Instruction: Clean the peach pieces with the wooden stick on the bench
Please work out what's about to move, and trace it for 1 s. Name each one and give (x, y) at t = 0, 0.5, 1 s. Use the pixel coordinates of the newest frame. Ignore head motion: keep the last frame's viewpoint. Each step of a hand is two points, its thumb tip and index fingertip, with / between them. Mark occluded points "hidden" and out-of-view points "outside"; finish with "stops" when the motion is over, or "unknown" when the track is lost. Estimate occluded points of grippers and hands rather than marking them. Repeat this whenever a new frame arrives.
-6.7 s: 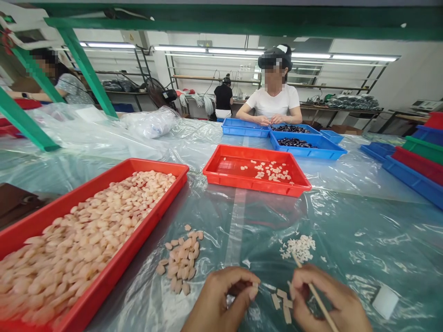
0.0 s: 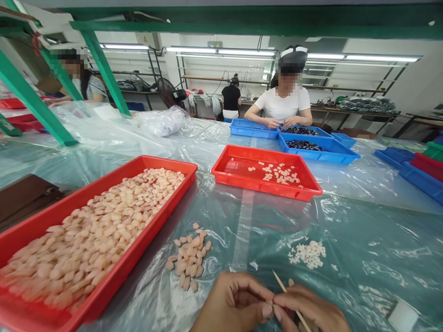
left hand: (278, 309)/(275, 305) (284, 313)/(283, 312) (261, 300)/(273, 300)

